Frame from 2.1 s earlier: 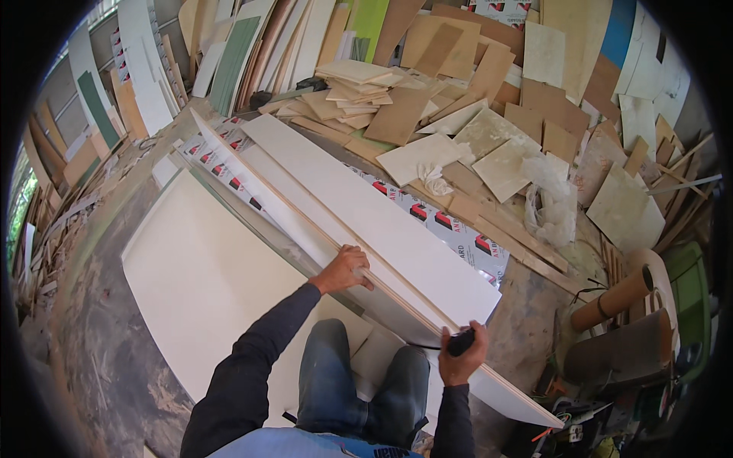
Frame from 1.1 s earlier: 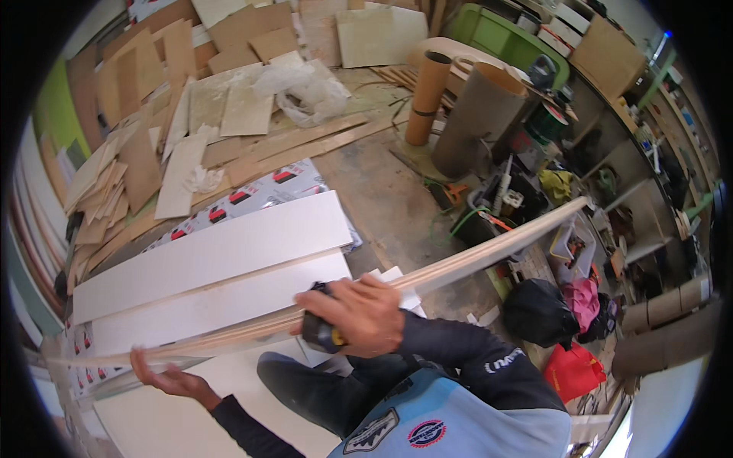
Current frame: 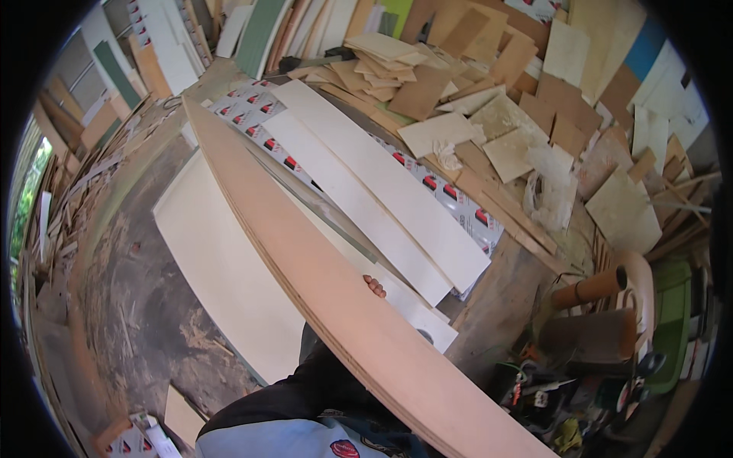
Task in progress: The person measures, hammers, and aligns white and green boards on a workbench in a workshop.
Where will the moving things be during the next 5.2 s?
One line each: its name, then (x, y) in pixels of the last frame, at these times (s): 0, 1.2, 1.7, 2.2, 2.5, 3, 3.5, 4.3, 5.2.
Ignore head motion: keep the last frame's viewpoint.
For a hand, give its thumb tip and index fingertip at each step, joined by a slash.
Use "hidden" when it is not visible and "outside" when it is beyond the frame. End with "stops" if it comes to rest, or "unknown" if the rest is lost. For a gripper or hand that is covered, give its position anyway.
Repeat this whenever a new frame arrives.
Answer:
long white laminated plywood board: (338, 303) hidden hidden hidden hidden (28, 311) (30, 295) (39, 327) (34, 317)
black and yellow tape measure: hidden hidden hidden hidden hidden hidden (47, 188) (44, 256) (40, 234)
left hand: (341, 282)/(353, 280) (94, 381)/(99, 350) (78, 383)/(78, 357) (53, 359)/(54, 338) (55, 343)/(56, 326) (49, 324)/(58, 317) (47, 311)/(55, 308) (46, 338)/(49, 343) (42, 293)/(47, 295)

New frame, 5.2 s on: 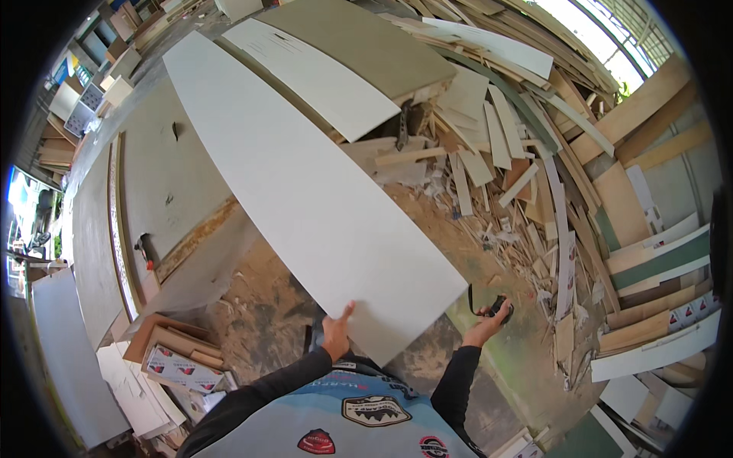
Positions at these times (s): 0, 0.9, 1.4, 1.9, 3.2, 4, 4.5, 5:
long white laminated plywood board: (286, 183) (266, 176) stops
black and yellow tape measure: (500, 308) (391, 298) (434, 243) (433, 237) (448, 259) (330, 367) (261, 401) (209, 391)
left hand: (352, 304)/(352, 302) (377, 299)/(381, 300) (307, 339)/(308, 343) (307, 335)/(307, 338) (353, 361)/(346, 357) (317, 404)/(327, 400) (239, 398)/(247, 385) (198, 395)/(201, 384)
right hand: (504, 301)/(499, 299) (384, 308)/(380, 283) (432, 255)/(429, 240) (435, 247)/(423, 236) (440, 256)/(433, 249) (309, 364)/(309, 360) (246, 403)/(244, 394) (197, 341)/(197, 332)

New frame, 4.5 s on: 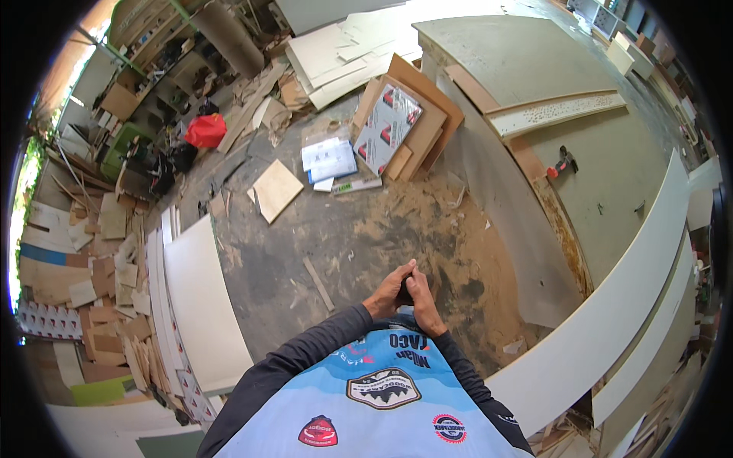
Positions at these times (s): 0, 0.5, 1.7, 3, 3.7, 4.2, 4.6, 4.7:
black and yellow tape measure: (405, 291) (410, 211) (470, 89) (322, 211) (301, 183) stops
claw hammer with black and orange handle: (561, 164) (561, 164) (580, 177) (348, 175) (323, 168) stops
left hand: (410, 263)/(422, 273) (406, 193)/(417, 198) (479, 93)/(470, 79) (327, 213)/(324, 207) (306, 182)/(300, 181) (308, 180)/(302, 177) stops
right hand: (410, 280)/(410, 265) (479, 223)/(483, 219) (573, 182)/(579, 195) (363, 195)/(368, 188) (337, 178)/(337, 176) stops

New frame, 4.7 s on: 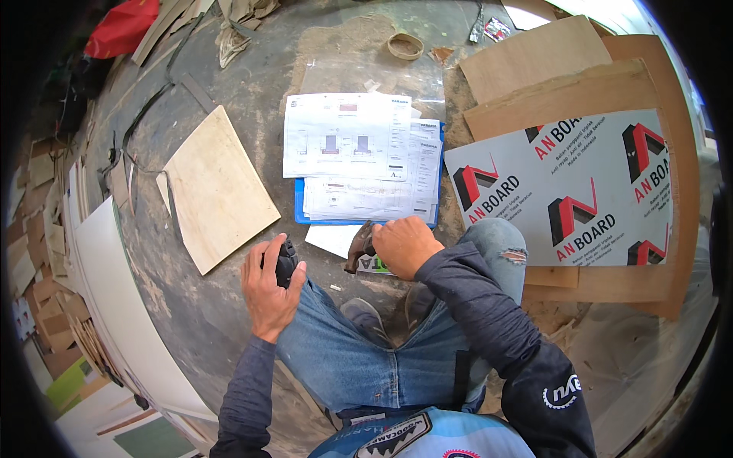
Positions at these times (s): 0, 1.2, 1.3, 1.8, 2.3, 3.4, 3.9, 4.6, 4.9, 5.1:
black and yellow tape measure: (285, 263) (296, 289) (288, 320) (311, 457) outside hidden hidden hidden hidden hidden
claw hammer with black and orange handle: (369, 246) (404, 287) (428, 353) hidden hidden hidden hidden outside hidden hidden
left hand: (302, 266)/(283, 239) (317, 296)/(295, 263) (311, 323)/(284, 294) outside/(313, 443) outside/(417, 452) unknown
right hand: (388, 250)/(389, 241) (413, 290)/(416, 284) (428, 340)/(434, 327) outside outside outside unknown

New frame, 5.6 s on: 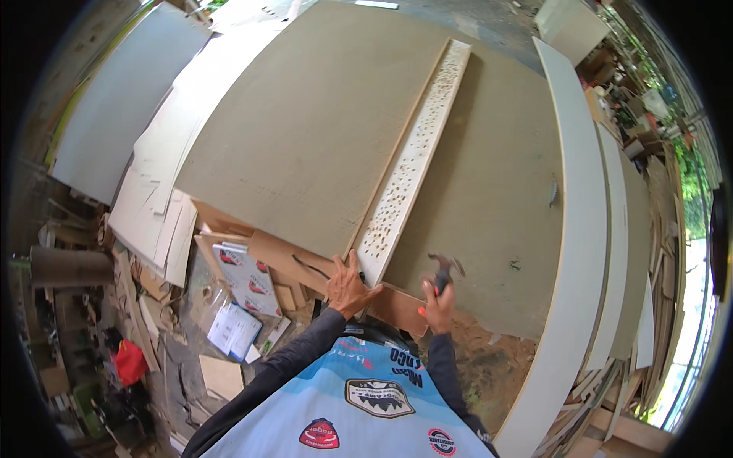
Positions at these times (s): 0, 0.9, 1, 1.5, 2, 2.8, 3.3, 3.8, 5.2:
black and yellow tape measure: (360, 278) (317, 299) (316, 298) (305, 295) (282, 282) (494, 286) (524, 292) (588, 274) (577, 236)
claw hammer with black and orange handle: (441, 282) (400, 228) (397, 225) (384, 220) (366, 207) (449, 275) stops
T-shaped wooden saw fence: (415, 160) (413, 169) (409, 167) (407, 155) (383, 141) (374, 117) stops
left hand: (381, 288)/(351, 251) (329, 287)/(329, 296) (330, 287)/(328, 300) (323, 293)/(317, 298) (298, 278)/(292, 280) (492, 272)/(484, 251) (522, 287)/(519, 282) (419, 183)/(413, 177) (465, 167)/(468, 165)
right hand: (427, 282)/(434, 278) (397, 241)/(407, 229) (394, 236)/(404, 226) (379, 234)/(388, 222) (360, 216)/(371, 206) (495, 305)/(505, 273) (521, 298)/(526, 279) (576, 278)/(579, 268) (573, 237)/(574, 229)

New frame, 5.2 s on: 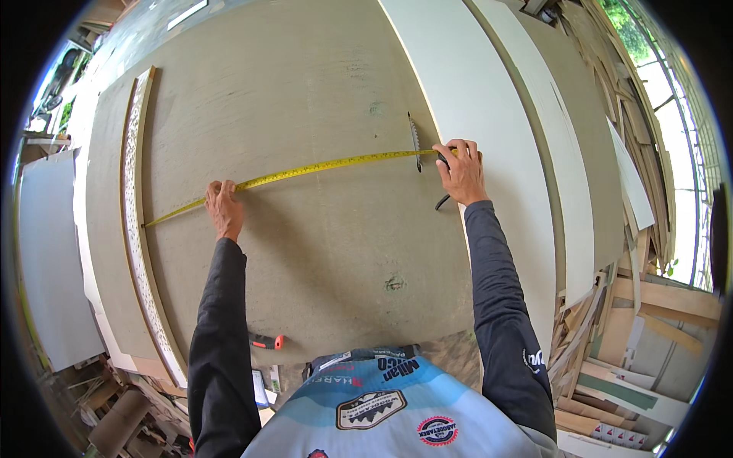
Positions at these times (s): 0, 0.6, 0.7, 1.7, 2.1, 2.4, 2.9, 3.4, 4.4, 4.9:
long white laminated plywood board: (487, 132) (507, 157) (509, 159) (552, 141) (497, 92) stops
black and yellow tape measure: (447, 158) (407, 248) (382, 246) (316, 259) (359, 249) (451, 209) (476, 165) (484, 161) (470, 158) (466, 158)
T-shaped wooden saw fence: (135, 223) (135, 223) (135, 223) (135, 223) (135, 223) (135, 223) (135, 223) (135, 223) (125, 211) (124, 210)
left hand: (231, 192)/(233, 185) (236, 211)/(238, 207) (247, 217)/(249, 212) (286, 254)/(291, 248) (309, 243)/(316, 238) (250, 211)/(256, 207) (238, 194)/(239, 190) (172, 262)/(161, 263) (158, 331)/(151, 324) (157, 327)/(147, 319)
right hand: (443, 162)/(439, 149) (447, 239)/(464, 224) (458, 229)/(481, 217) (509, 165)/(525, 162) (352, 260)/(353, 230) (453, 211)/(454, 195) (484, 166)/(483, 160) (481, 164)/(479, 158) (461, 162)/(459, 156) (458, 161)/(456, 156)

